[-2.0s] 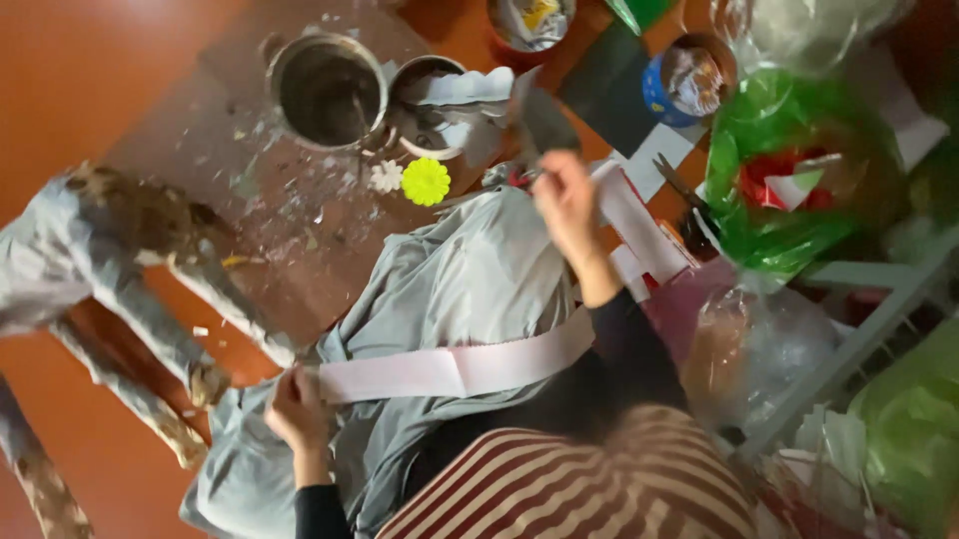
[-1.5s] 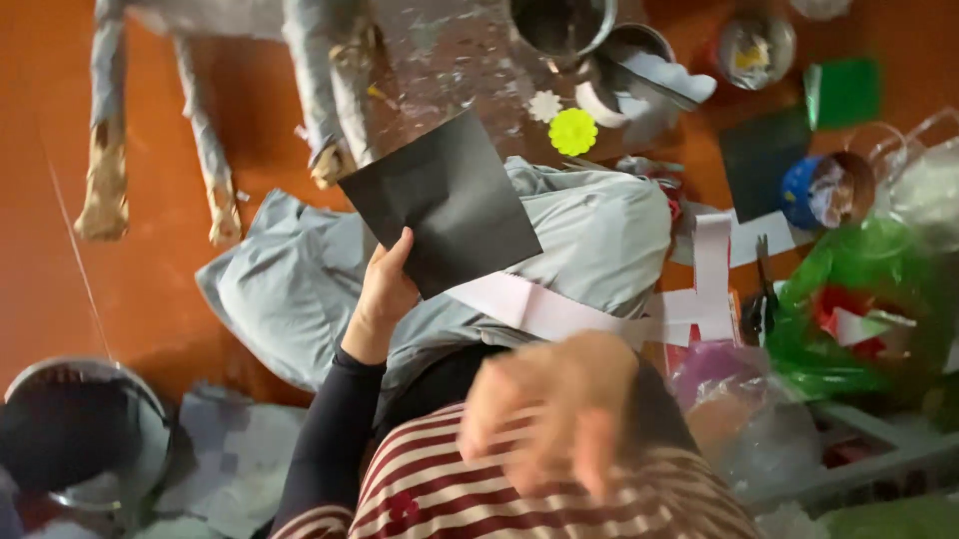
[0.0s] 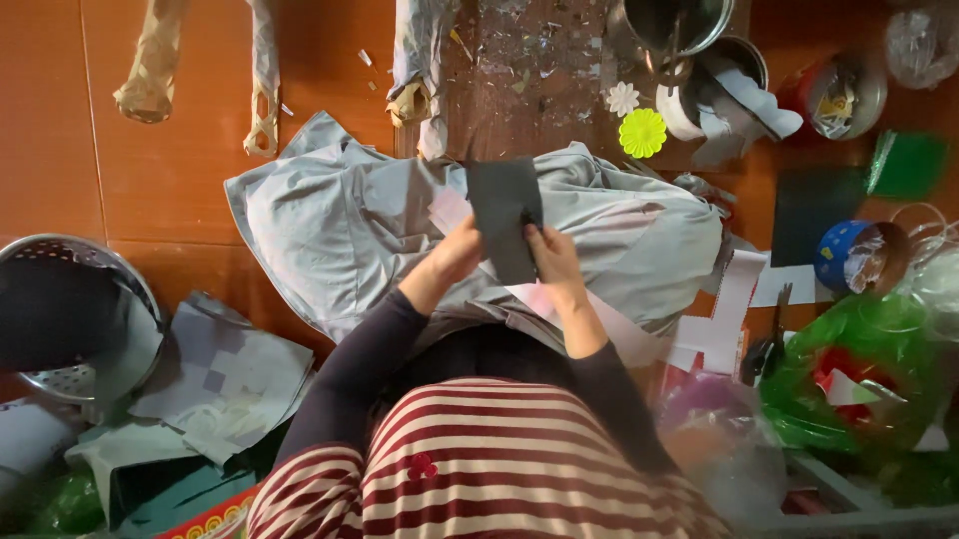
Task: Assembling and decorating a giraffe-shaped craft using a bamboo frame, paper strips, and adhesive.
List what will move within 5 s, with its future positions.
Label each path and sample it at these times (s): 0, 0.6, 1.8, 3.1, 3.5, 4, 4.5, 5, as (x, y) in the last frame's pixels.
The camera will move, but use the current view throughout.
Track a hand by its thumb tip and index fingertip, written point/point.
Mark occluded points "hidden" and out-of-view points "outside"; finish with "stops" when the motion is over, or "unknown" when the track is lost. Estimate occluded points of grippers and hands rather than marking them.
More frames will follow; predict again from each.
black paper square: (506, 217) (598, 163) (543, 110) stops
black paper square: hidden (310, 60) (356, 89) stops
colorful printed paper scrap: hidden hidden hidden hidden hidden hidden (705, 438) (803, 363)
crumpled white handwritten paper: hidden hidden hidden hidden hidden hidden (698, 447) (756, 347)
left hand: (505, 225)/(519, 220) (312, 91)/(307, 79) (268, 110)/(277, 118) (275, 113)/(280, 118) (276, 114)/(284, 119) (277, 112)/(280, 108) (288, 117)/(291, 111) (271, 132)/(271, 133)
right hand: (533, 225)/(521, 228) (620, 186)/(627, 155) (735, 354)/(733, 353) (681, 384)/(687, 383) (684, 426)/(690, 422) (689, 421)/(678, 449) (703, 445)/(716, 461) (807, 355)/(843, 352)

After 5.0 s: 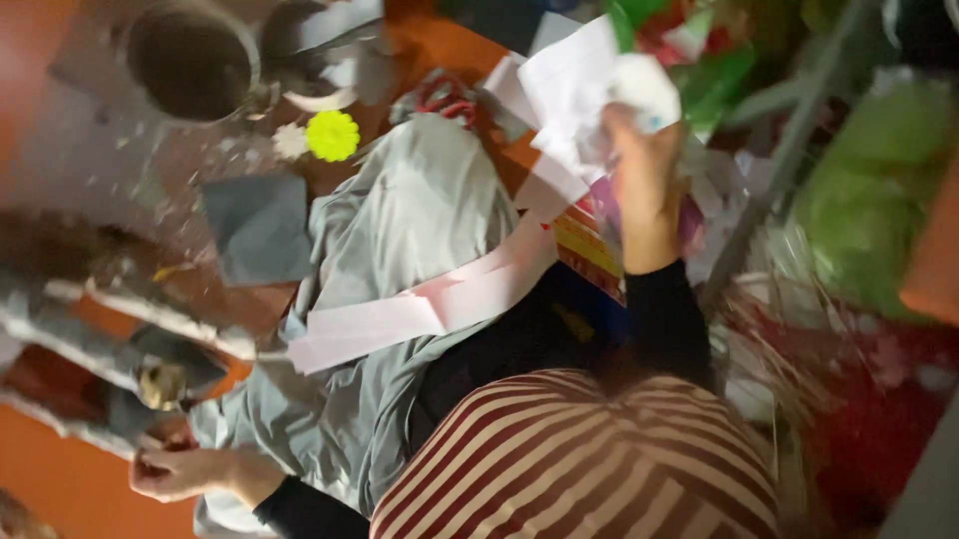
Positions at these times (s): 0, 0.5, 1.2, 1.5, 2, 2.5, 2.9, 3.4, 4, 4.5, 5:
colorful printed paper scrap: (644, 93) (315, 226) (336, 220) (343, 204) (340, 106) (340, 106) (340, 106) (345, 107) (318, 222) (395, 279) (328, 286)
crumpled white handwritten paper: (584, 142) (320, 287) (316, 287) (334, 254) (276, 308) (340, 235) (472, 14) outside stops
plain white paper scrap: (569, 78) (255, 278) (267, 252) (276, 238) (312, 235) (322, 276) (430, 40) outside stops
left hand: (142, 443)/(145, 442) (293, 309)/(244, 294) (297, 329)/(250, 328) (309, 305)/(292, 309) (264, 335)/(273, 331) (306, 337)/(295, 341) (410, 360)/(417, 352) (325, 346)/(332, 338) (320, 324)/(305, 307) (381, 290)/(391, 281) (315, 312)/(330, 299)
right hand: (606, 112)/(626, 75) (295, 282)/(270, 250) (305, 264)/(286, 230) (315, 243)/(299, 225) (308, 268)/(300, 267) (337, 248)/(309, 222) (463, 28)/(462, 2) (360, 168)/(361, 164) (321, 220)/(298, 200) (379, 200)/(380, 199) (487, 67)/(474, 47)

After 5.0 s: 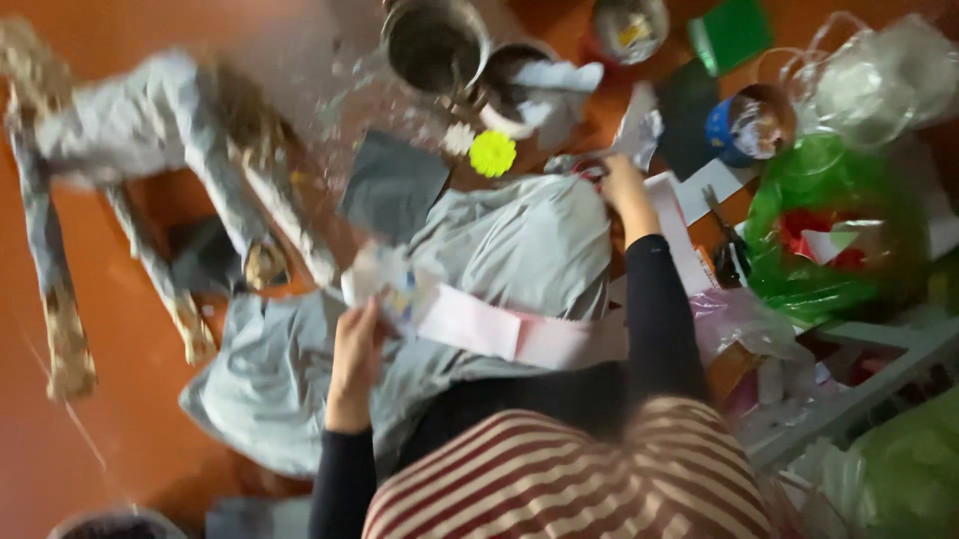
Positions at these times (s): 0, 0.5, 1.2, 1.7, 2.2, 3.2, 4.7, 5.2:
colorful printed paper scrap: (390, 284) (421, 256) (404, 272) (413, 271) (396, 283) (405, 300) (434, 300) (461, 323)
crumpled white handwritten paper: (646, 138) (646, 138) (646, 138) (646, 138) (646, 138) (650, 145) (474, 278) (443, 266)
left hand: (375, 301)/(391, 297) (390, 274)/(410, 273) (375, 291)/(394, 284) (371, 285)/(388, 276) (372, 281)/(389, 269) (390, 296)/(403, 298) (422, 295)/(432, 298) (447, 311)/(458, 309)
right hand: (603, 177)/(600, 159) (567, 341)/(555, 364) (419, 288)/(425, 281) (429, 270)/(441, 277) (434, 289)/(445, 290) (664, 144)/(655, 150) (452, 283)/(451, 271) (451, 279)/(449, 237)

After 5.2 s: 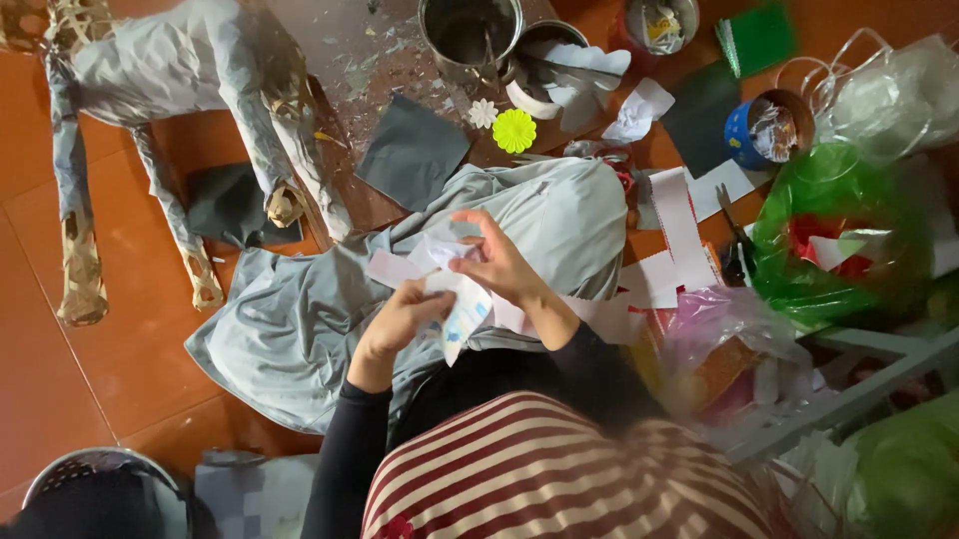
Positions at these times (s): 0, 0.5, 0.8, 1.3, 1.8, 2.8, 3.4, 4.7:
colorful printed paper scrap: (458, 310) (464, 300) (456, 292) (453, 280) (448, 283) (383, 292) (420, 227) (422, 243)
crumpled white handwritten paper: (447, 249) (451, 251) (455, 243) (441, 240) (457, 236) (488, 255) (501, 224) (458, 245)
left hand: (446, 295)/(457, 294) (450, 294)/(460, 297) (441, 287)/(448, 290) (434, 281)/(445, 286) (434, 277)/(446, 265) (376, 284)/(385, 276) (401, 230)/(415, 222) (452, 252)/(450, 237)
right hand: (454, 262)/(455, 222) (454, 252)/(452, 243) (486, 215)/(478, 220) (463, 254)/(470, 243) (470, 245)/(472, 244) (516, 225)/(521, 224) (531, 214)/(527, 208) (446, 236)/(454, 216)

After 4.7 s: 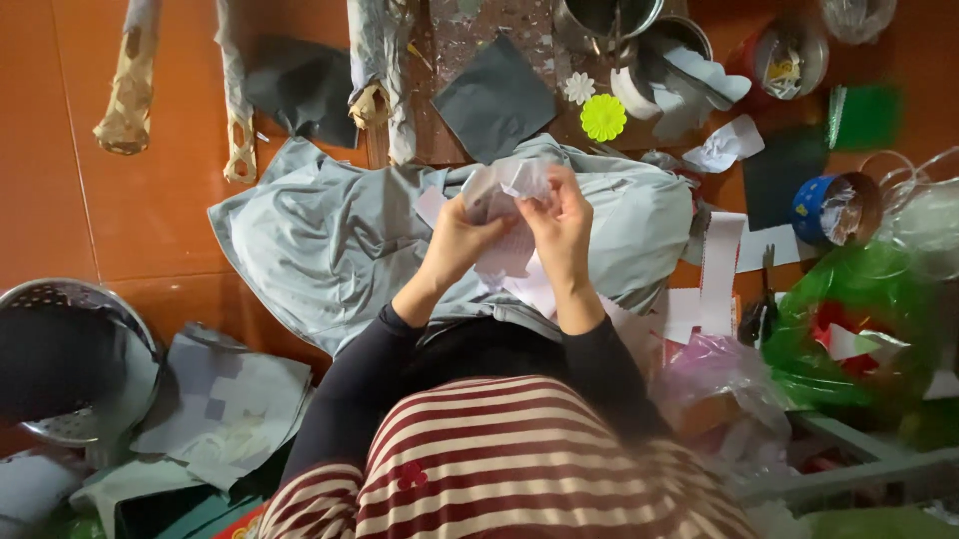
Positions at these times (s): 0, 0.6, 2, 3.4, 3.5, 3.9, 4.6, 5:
colorful printed paper scrap: (482, 195) (477, 194) (407, 156) (456, 154) (448, 165) (442, 176) (418, 174) (418, 174)
crumpled white handwritten paper: (517, 210) (511, 213) (453, 153) (493, 193) (493, 178) (477, 174) (452, 175) (453, 175)
left hand: (509, 214)/(511, 199) (501, 219)/(504, 205) (446, 175)/(447, 157) (476, 197)/(484, 183) (479, 202)/(485, 188) (462, 187)/(481, 187) (445, 190)/(456, 182) (445, 189)/(455, 187)
right hand: (515, 196)/(530, 179) (516, 198)/(518, 183) (508, 211)/(524, 145) (516, 197)/(523, 200) (522, 188)/(528, 193) (506, 190)/(493, 164) (489, 235)/(496, 176) (485, 245)/(506, 171)

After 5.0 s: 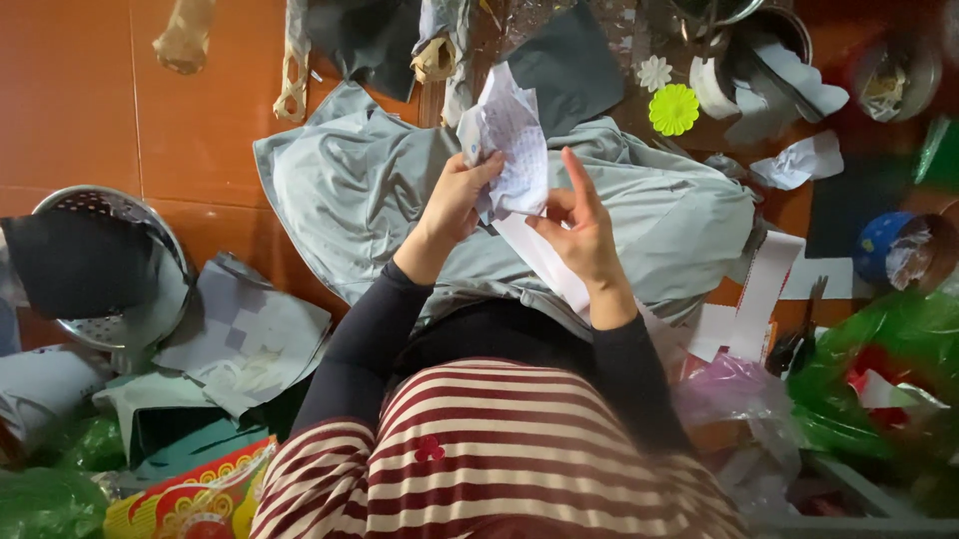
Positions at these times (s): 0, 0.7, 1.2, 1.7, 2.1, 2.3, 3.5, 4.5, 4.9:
black paper square: (563, 69) (563, 69) (563, 69) (563, 69) (563, 69) (592, 71) (548, 100) stops
colorful printed paper scrap: (474, 135) (459, 130) (451, 146) (438, 165) (455, 166) (458, 167) (412, 96) (428, 87) (422, 84)
crumpled white handwritten paper: (511, 144) (511, 131) (488, 150) (464, 189) (478, 195) (480, 195) (443, 119) (406, 72) (405, 69)
left hand: (498, 156)/(509, 156) (495, 145)/(503, 138) (474, 158)/(487, 156) (452, 181)/(461, 179) (466, 187)/(474, 186) (468, 188)/(475, 187) (410, 91)/(430, 79) (443, 97)/(450, 95) (440, 89)/(441, 78)
right hand: (529, 224)/(569, 151) (536, 178)/(561, 140) (520, 199)/(517, 199) (671, 538)/(592, 533) (561, 146)/(568, 133) (567, 150)/(566, 134) (479, 124)/(487, 83) (462, 90)/(473, 72) (454, 69)/(468, 55)

